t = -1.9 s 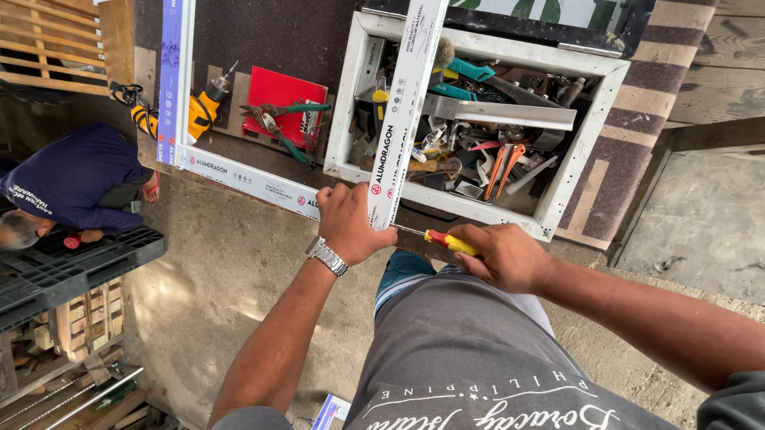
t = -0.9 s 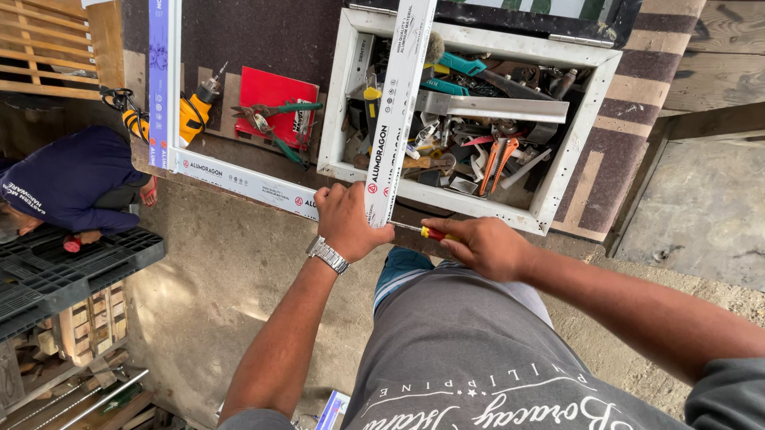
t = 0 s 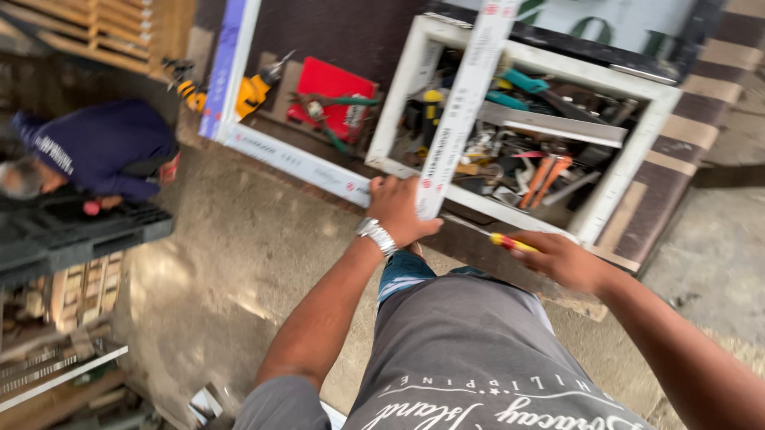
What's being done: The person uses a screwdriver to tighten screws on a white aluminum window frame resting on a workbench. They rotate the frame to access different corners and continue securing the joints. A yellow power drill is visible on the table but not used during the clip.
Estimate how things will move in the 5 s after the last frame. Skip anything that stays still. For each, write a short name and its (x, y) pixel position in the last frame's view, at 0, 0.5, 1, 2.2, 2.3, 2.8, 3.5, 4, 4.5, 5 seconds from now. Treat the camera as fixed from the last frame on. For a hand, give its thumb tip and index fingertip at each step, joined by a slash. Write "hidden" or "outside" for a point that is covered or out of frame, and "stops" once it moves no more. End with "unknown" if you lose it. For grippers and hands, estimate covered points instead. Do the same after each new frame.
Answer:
red and yellow screwdriver: (502, 241) (335, 229) (184, 225) (83, 54) (90, 57) (102, 69) (87, 46) (38, 55) (28, 50) (24, 41)
white aluminum window frame with purple film: (317, 170) (306, 172) (306, 172) (229, 140) (226, 138) (247, 150) (239, 146) (213, 134) (195, 124) (204, 121)
left hand: (437, 227)/(419, 187) (320, 248)/(329, 216) (192, 221)/(208, 216) (86, 74)/(88, 73) (90, 80)/(89, 74) (99, 71)/(111, 86) (66, 46)/(97, 54) (19, 52)/(57, 60) (13, 44)/(45, 53) (8, 34)/(43, 44)
right hand: (514, 248)/(507, 239) (339, 249)/(338, 221) (182, 253)/(180, 224) (92, 95)/(61, 40) (78, 91)/(54, 64) (106, 93)/(131, 72) (116, 99)/(136, 80) (101, 91)/(133, 71) (86, 86)/(117, 63) (95, 91)/(120, 68)

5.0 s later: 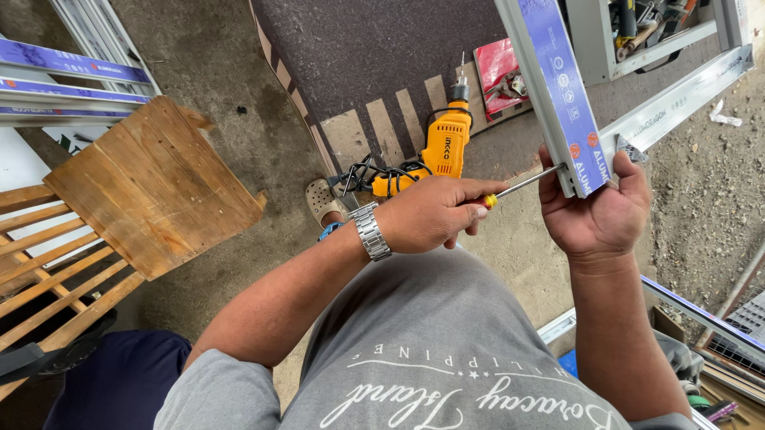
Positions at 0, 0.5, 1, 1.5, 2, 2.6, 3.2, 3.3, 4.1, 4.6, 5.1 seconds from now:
red and yellow screwdriver: (489, 201) (487, 198) (479, 194) (463, 193) (459, 197) (462, 199) (422, 215) (416, 214) (416, 202) stops
white aluminum window frame with purple film: (679, 98) (683, 104) (676, 108) (665, 116) (671, 119) (678, 113) (655, 117) (637, 122) (625, 123) (640, 116) (626, 120)
left hand: (484, 206)/(506, 184) (483, 204)/(499, 187) (477, 198)/(480, 192) (468, 201)/(457, 209) (469, 210)/(459, 193) (487, 194)/(474, 184) (516, 164)/(490, 173) (515, 163)/(490, 171) (503, 168)/(488, 170) (509, 170)/(491, 171) (502, 171)/(485, 171)
right hand: (623, 156)/(572, 133) (611, 156)/(559, 134) (576, 158)/(535, 138) (547, 162)/(522, 144) (547, 161)/(525, 152) (539, 162)/(532, 160) (489, 180)/(493, 191) (451, 196)/(465, 208) (404, 219)/(405, 213) (401, 213)/(408, 216) (397, 208)/(409, 220)

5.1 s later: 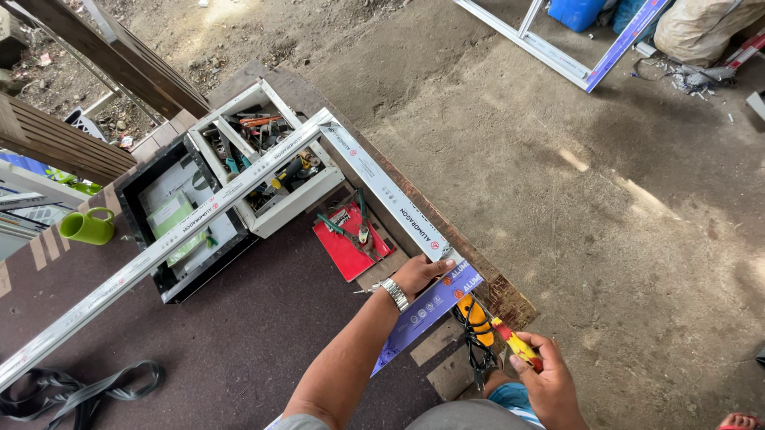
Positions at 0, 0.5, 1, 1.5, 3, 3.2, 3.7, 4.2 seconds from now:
right hand: (516, 356)/(521, 336) (525, 352)/(520, 339) (537, 339)/(523, 339) (515, 360)/(519, 342) (511, 352)/(508, 336) (512, 351)/(512, 334) (510, 358)/(513, 339) (526, 345)/(515, 343)

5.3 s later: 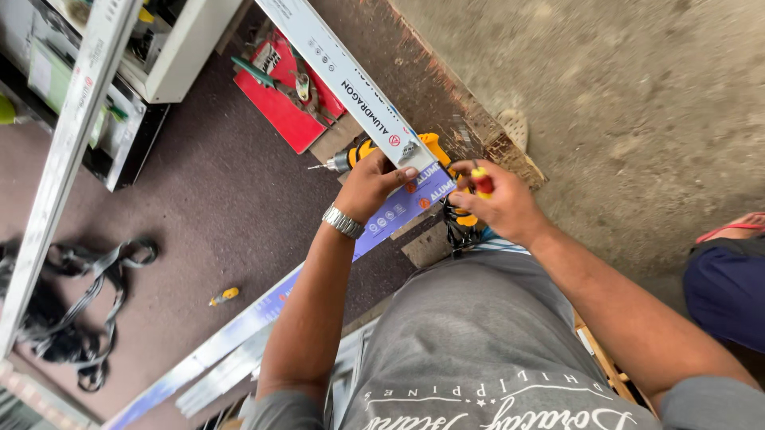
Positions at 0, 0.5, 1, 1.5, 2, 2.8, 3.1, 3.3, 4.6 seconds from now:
red and yellow screwdriver: (482, 180) (454, 160) (464, 171) (478, 183) (485, 242) (471, 233) (465, 230) (464, 228) (465, 218)
white aluminum window frame with purple film: (335, 69) (346, 91) (361, 113) (386, 127) (373, 118) (378, 137) (376, 137) (382, 141) (321, 54)
left hand: (414, 172)/(413, 158) (414, 165)/(408, 150) (413, 169)/(409, 154) (410, 169)/(407, 147) (405, 166)/(400, 150) (397, 164)/(396, 147) (400, 167)/(398, 143) (402, 169)/(401, 150) (407, 162)/(400, 138)
right hand: (456, 199)/(458, 178) (442, 179)/(456, 166) (445, 194)/(452, 175) (472, 205)/(482, 180) (490, 257)/(497, 238) (471, 246)/(484, 240) (470, 244)/(485, 238) (471, 248)/(482, 238) (480, 237)/(482, 233)

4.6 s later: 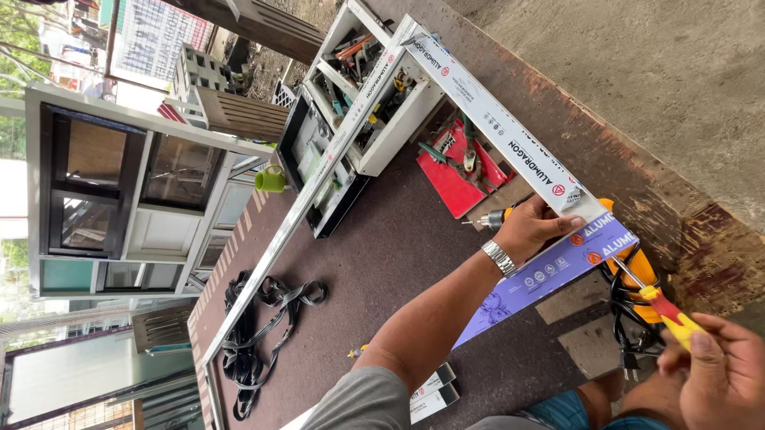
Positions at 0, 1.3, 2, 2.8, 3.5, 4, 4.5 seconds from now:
red and yellow screwdriver: (663, 307) (659, 304) (680, 277) (672, 223) (688, 192) hidden hidden
white aluminum window frame with purple film: (496, 125) (504, 131) (540, 167) (616, 164) (626, 173) (597, 173) (584, 176)
left hand: (577, 223)/(570, 205) (576, 216)/(573, 202) (566, 217)/(581, 207) (552, 206)/(565, 217) (560, 208)/(571, 209) (555, 207)/(571, 205) (559, 198)/(572, 191)
right hand: (693, 336)/(696, 333) (688, 333)/(673, 320) (705, 299)/(696, 277) (645, 249)/(665, 238) (652, 240)/(683, 220) (600, 222)/(642, 210) (583, 219)/(628, 213)

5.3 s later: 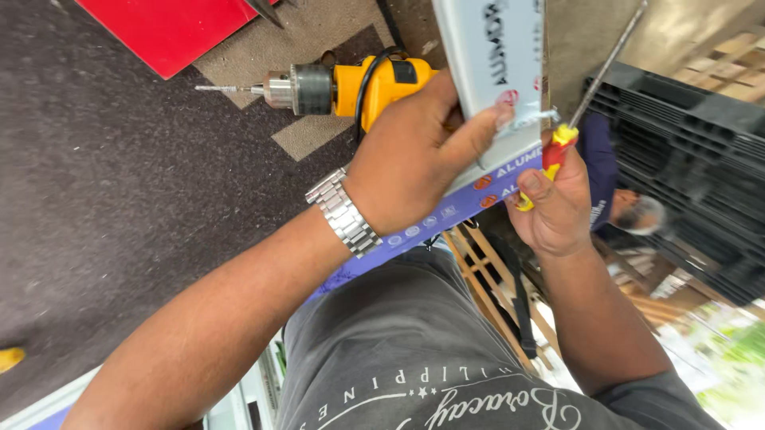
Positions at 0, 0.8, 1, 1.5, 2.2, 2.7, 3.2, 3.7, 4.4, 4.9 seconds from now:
red and yellow screwdriver: (559, 143) (570, 156) (559, 195) (574, 242) (638, 413) (605, 339) outside outside outside outside
white aluminum window frame with purple film: (496, 60) (509, 51) (502, 38) outside hidden hidden outside hidden hidden hidden
left hand: (500, 120)/(485, 101) (523, 144)/(491, 104) (484, 158)/(457, 120) (474, 191)/(554, 92) (599, 413)/(727, 369) outside outside outside outside outside
right hand: (529, 173)/(531, 141) (564, 185)/(561, 151) (555, 221)/(552, 192) (569, 264)/(577, 230) outside/(643, 402) (578, 359)/(586, 344) outside outside outside outside

